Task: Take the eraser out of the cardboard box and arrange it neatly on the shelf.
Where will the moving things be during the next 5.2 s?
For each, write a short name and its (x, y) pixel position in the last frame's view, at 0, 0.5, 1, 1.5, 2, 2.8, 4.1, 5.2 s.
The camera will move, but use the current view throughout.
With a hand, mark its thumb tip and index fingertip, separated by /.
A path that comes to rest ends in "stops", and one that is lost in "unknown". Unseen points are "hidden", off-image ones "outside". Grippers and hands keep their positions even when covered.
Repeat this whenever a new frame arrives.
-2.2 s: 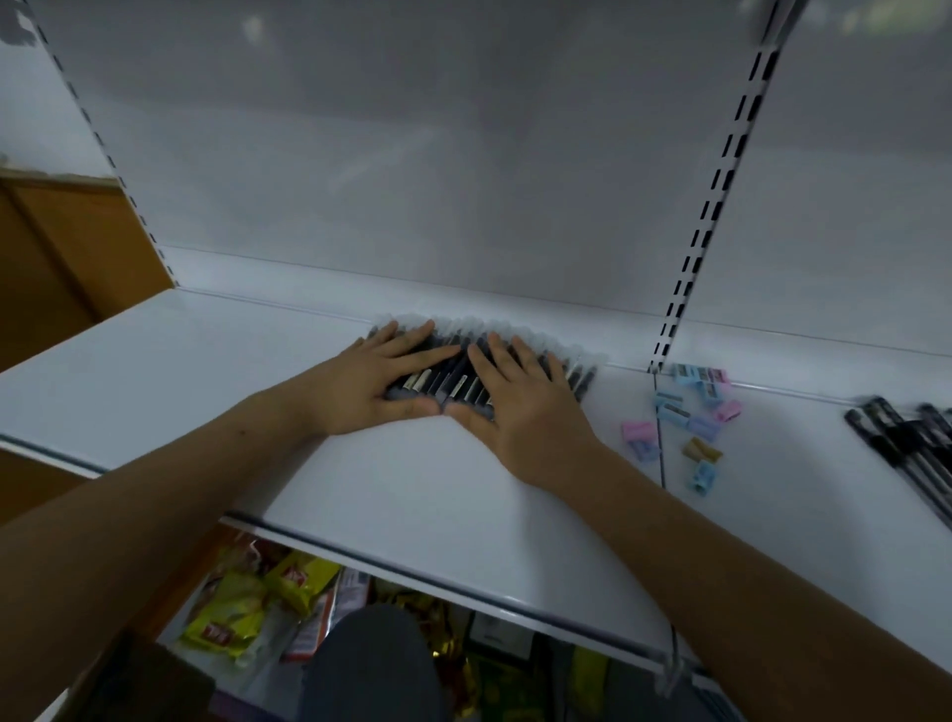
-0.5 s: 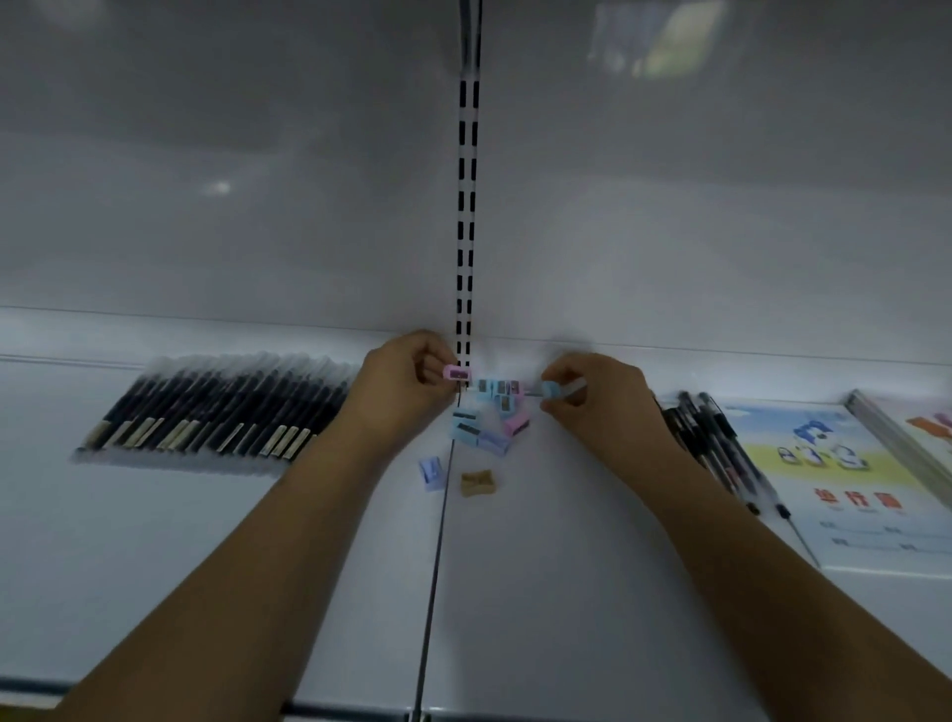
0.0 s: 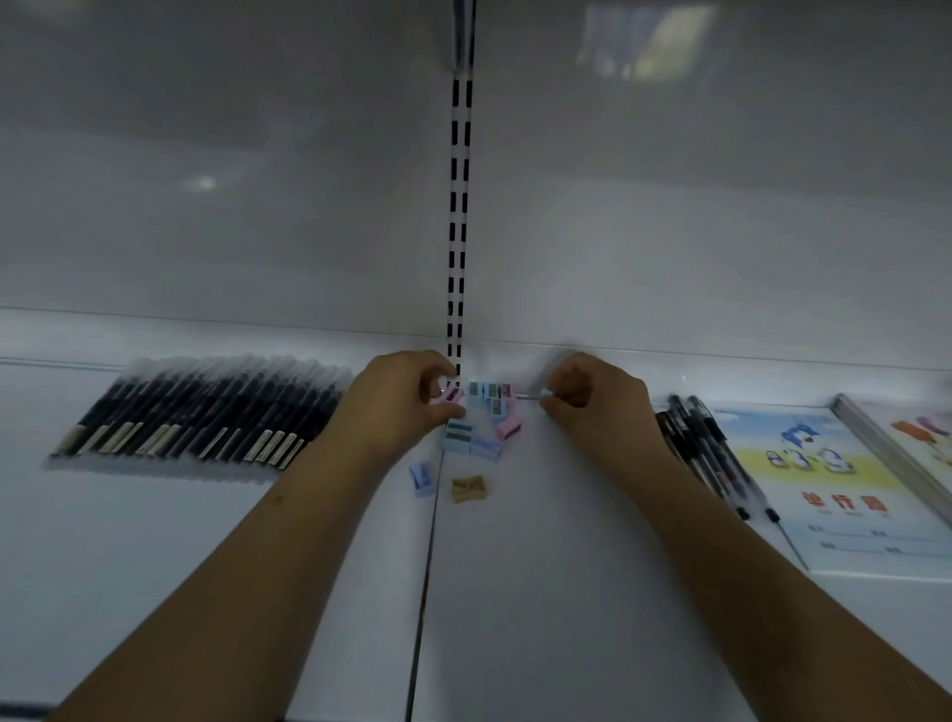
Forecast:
light blue pencil sharpener: (458, 439) (458, 439) (458, 439) (450, 422) (441, 406) (464, 400) hidden hidden
pink pencil sharpener: (509, 427) (509, 427) (509, 427) (519, 422) (521, 416) (514, 406) hidden hidden
light blue pencil sharpener: (460, 426) (460, 426) (460, 426) (460, 426) (460, 426) (460, 426) (467, 438) (509, 440)
lavender pencil sharpener: (486, 448) (486, 448) (486, 448) (486, 448) (486, 448) (486, 448) (493, 450) (536, 432)
left hand: (464, 409)/(457, 379) (463, 399)/(468, 383) (451, 392)/(461, 373) (474, 453)/(464, 428) (447, 418)/(450, 397) (469, 413)/(469, 394) (463, 453)/(474, 432) (508, 449)/(517, 432)
right hand: (548, 397)/(550, 389) (532, 413)/(546, 394) (544, 394)/(538, 378) (521, 429)/(513, 418) (529, 428)/(516, 407) (526, 413)/(513, 397) (488, 469)/(497, 444) (538, 418)/(563, 434)

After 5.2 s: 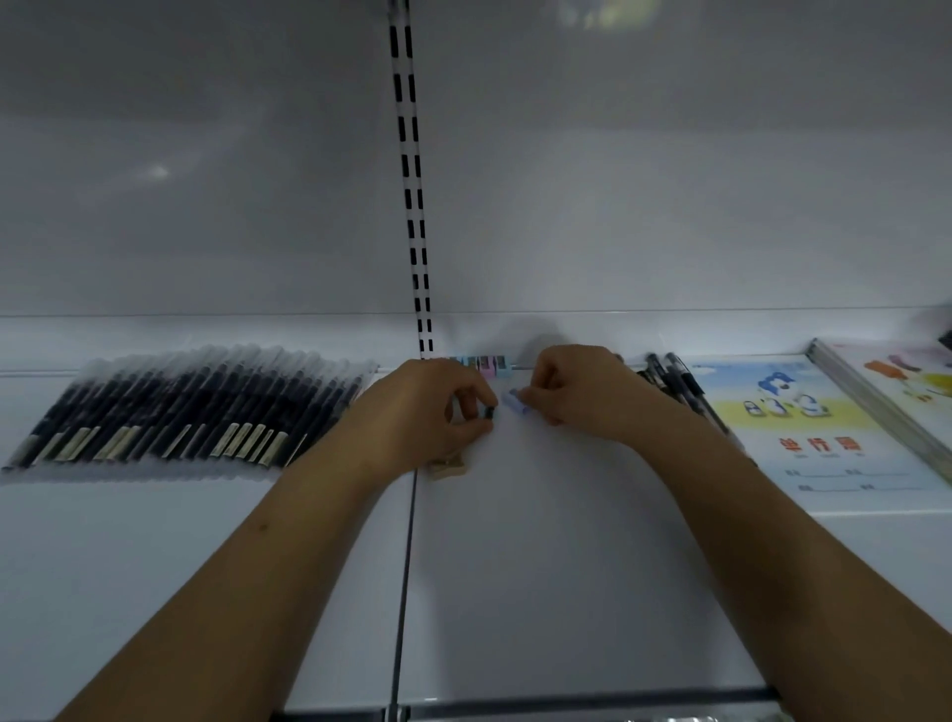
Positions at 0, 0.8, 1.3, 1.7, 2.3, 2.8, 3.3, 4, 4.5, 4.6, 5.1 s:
light blue pencil sharpener: (486, 412) (435, 382) hidden hidden hidden hidden hidden hidden hidden hidden hidden
lavender pencil sharpener: (515, 402) (505, 382) (506, 380) (506, 380) (506, 380) (506, 380) (506, 380) (506, 380) hidden hidden hidden
lavender pencil sharpener: (400, 458) (400, 458) (400, 458) (400, 417) (440, 401) (439, 407) (439, 397) (443, 399) hidden hidden hidden
tan pencil sharpener: (446, 466) (446, 466) (446, 466) (463, 427) (486, 393) (454, 411) (455, 400) (455, 400) (455, 400) hidden hidden
left hand: (486, 421)/(495, 404) (444, 389)/(452, 375) (433, 392)/(415, 381) (420, 446)/(413, 435) (454, 418)/(446, 400) (441, 421)/(440, 408) (456, 414)/(430, 380) (459, 409)/(439, 377) (328, 426)/(310, 357) (113, 520)/(115, 436) unknown
right hand: (516, 388)/(543, 402) (494, 398)/(503, 381) (469, 410)/(475, 376) (462, 439)/(471, 416) (504, 403)/(493, 389) (462, 419)/(466, 406) (463, 390)/(483, 362) (498, 380)/(504, 381) (409, 332)/(430, 294) (283, 335)/(311, 275) outside

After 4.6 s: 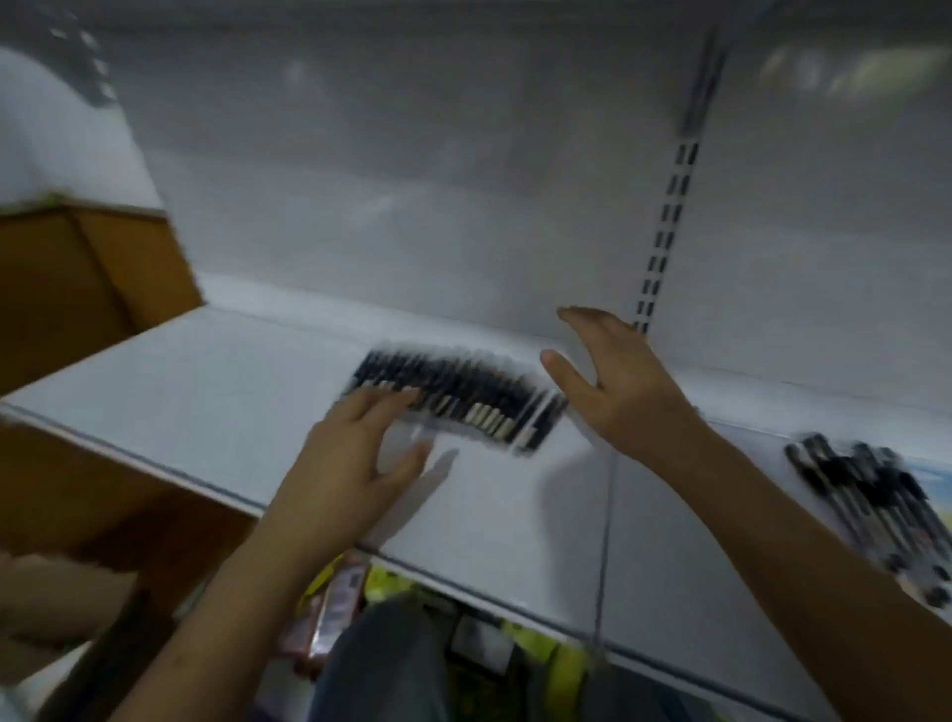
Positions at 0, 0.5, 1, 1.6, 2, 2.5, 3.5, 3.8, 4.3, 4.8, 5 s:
bunch of black pens: hidden hidden hidden outside outside outside outside outside (686, 431) (736, 485) (721, 492)
black pen with clear cap: hidden hidden hidden hidden hidden hidden outside outside (548, 443) (652, 482) (654, 482)
black pen with clear cap: hidden hidden hidden hidden hidden hidden outside outside (620, 346) (687, 431) (681, 440)
black pen with clear cap: hidden hidden hidden hidden hidden hidden hidden outside (749, 548) (798, 578) (786, 593)
left hand: (432, 444)/(420, 393) outside outside outside outside outside outside outside (544, 502)/(542, 469) (588, 507)/(598, 457) (590, 502)/(603, 426)
right hand: (545, 351)/(560, 311) outside outside outside outside outside outside outside (678, 322)/(673, 347) (723, 406)/(728, 434) (707, 423)/(711, 436)

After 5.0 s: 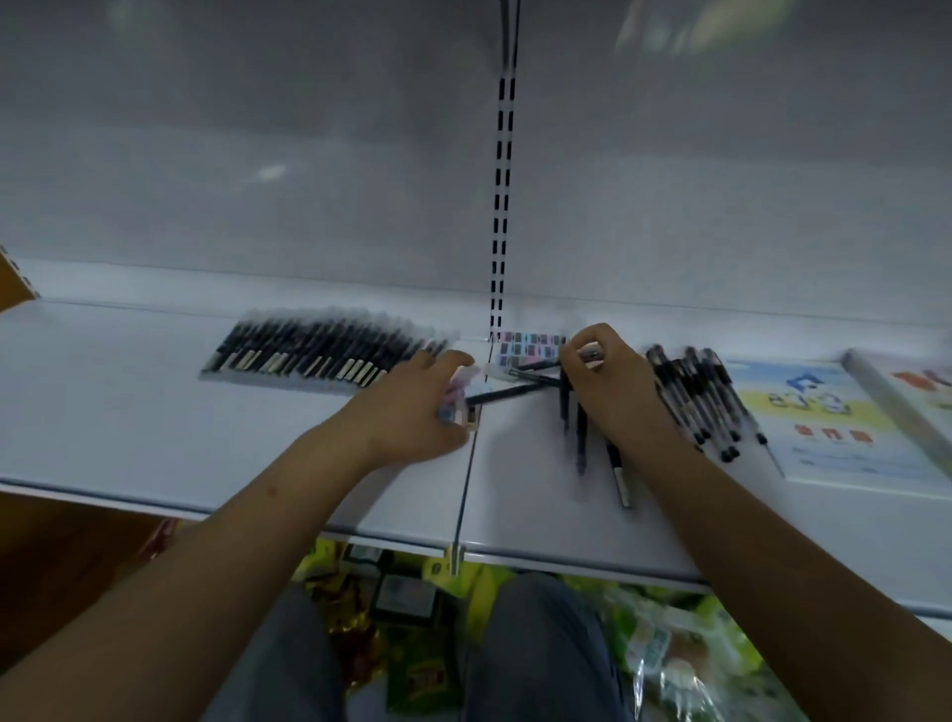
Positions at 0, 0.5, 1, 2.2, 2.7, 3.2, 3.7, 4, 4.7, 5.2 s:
bunch of black pens: (573, 399) (566, 419) (566, 419) hidden (586, 380) (642, 353) (677, 403) (675, 419) (644, 405) (619, 326)
black pen with clear cap: (503, 393) (500, 394) (500, 394) (500, 394) (499, 362) (501, 380) hidden hidden hidden hidden
black pen with clear cap: (547, 363) (559, 361) (589, 339) (441, 322) (433, 319) (431, 318) (493, 327) (556, 417) (570, 408) (441, 288)
black pen with clear cap: (617, 469) (603, 467) (603, 467) (603, 467) (603, 467) (603, 467) (603, 467) (603, 467) (636, 440) (466, 285)
left hand: (468, 429)/(476, 360) (477, 411)/(479, 389) (494, 406)/(503, 373) (442, 334)/(455, 329) (432, 332)/(448, 332) (435, 327)/(444, 332) (499, 337)/(509, 343) (553, 429)/(552, 432) (567, 429)/(574, 419) (459, 287)/(480, 308)
right hand: (566, 344)/(571, 356) (610, 330)/(603, 303) (629, 316)/(645, 297) (529, 376)/(551, 380) (575, 317)/(585, 336) (543, 379)/(532, 365) (625, 366)/(641, 375) (595, 414)/(641, 422) (585, 403)/(597, 404) (592, 293)/(601, 310)

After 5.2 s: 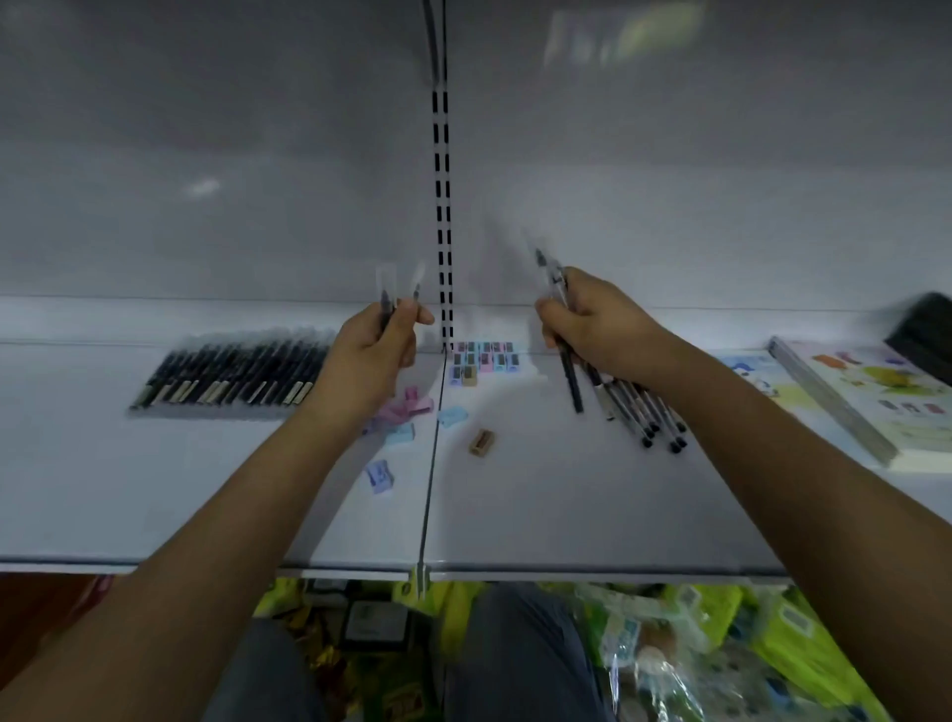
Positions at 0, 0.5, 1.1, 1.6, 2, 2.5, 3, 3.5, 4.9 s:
bunch of black pens: (565, 330) (535, 336) hidden hidden hidden hidden hidden hidden hidden
black pen with clear cap: (387, 302) (385, 336) hidden hidden hidden hidden hidden hidden hidden
black pen with clear cap: (412, 298) (387, 336) hidden hidden hidden hidden hidden hidden hidden
tan pencil sharpener: (482, 442) (482, 442) (482, 442) (482, 442) (482, 442) (481, 441) (480, 440) (500, 376) (504, 394)
pink pencil sharpener: (419, 405) (419, 405) (419, 405) (419, 405) (419, 405) (419, 405) (419, 405) (419, 405) (450, 385)
left hand: (405, 300)/(428, 320) (400, 354)/(416, 353) (229, 350)/(214, 322) (222, 383)/(235, 345) (207, 383)/(229, 348) (205, 405)/(225, 350) (366, 437)/(365, 403) (393, 390)/(395, 368) (452, 386)/(449, 384)
right hand: (538, 298)/(548, 315) (522, 348)/(522, 365) (315, 356)/(333, 339) (258, 375)/(315, 338) (242, 402)/(280, 343) (245, 408)/(266, 341) (455, 463)/(462, 419) (497, 390)/(494, 373) (489, 409)/(491, 388)

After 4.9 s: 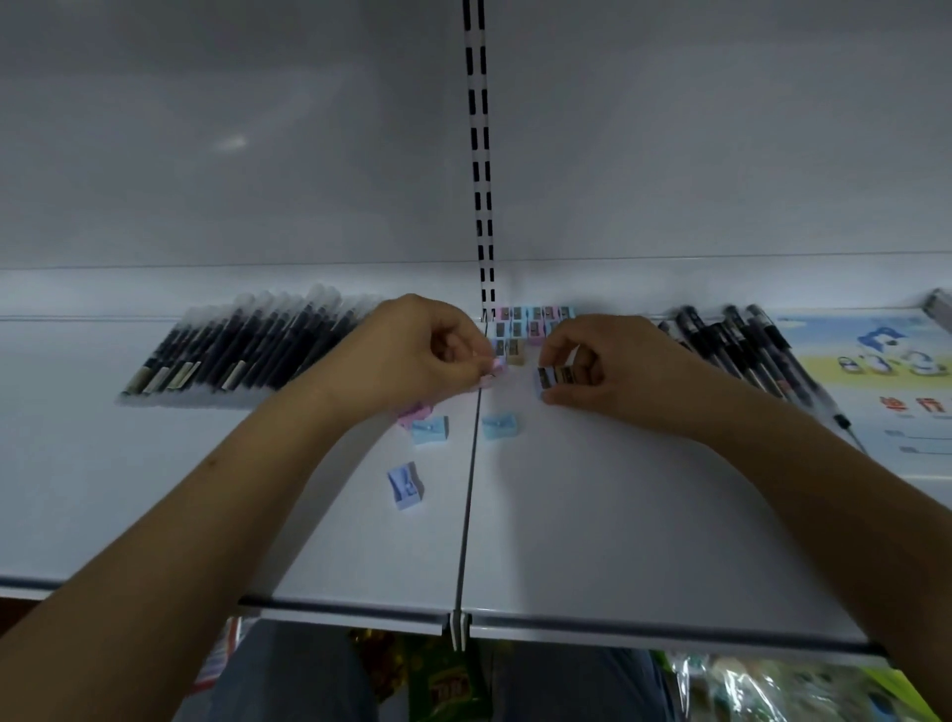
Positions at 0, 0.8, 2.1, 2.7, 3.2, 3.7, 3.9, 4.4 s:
tan pencil sharpener: (562, 377) hidden (571, 378) (569, 376) (578, 375) (586, 360) (589, 354) (582, 353)
light blue pencil sharpener: (500, 426) (519, 406) (587, 371) (585, 373) (593, 373) (607, 357) stops
light blue pencil sharpener: (428, 430) (424, 431) (498, 371) (495, 392) (515, 381) (528, 364) stops
pink pencil sharpener: (492, 366) hidden (519, 391) (518, 393) (534, 376) (548, 361) stops
left hand: (495, 368)/(492, 366) (414, 423)/(447, 405) (510, 388)/(503, 369) (523, 418)/(529, 381) (549, 389)/(549, 376) (574, 378)/(569, 362) (563, 378)/(551, 341) (518, 360)/(521, 315)
right hand: (543, 396)/(545, 369) (511, 420)/(503, 402) (584, 388)/(598, 373) (561, 399)/(555, 359) (562, 399)/(576, 370) (578, 375)/(575, 350) (576, 368)/(578, 335) (571, 367)/(572, 341)

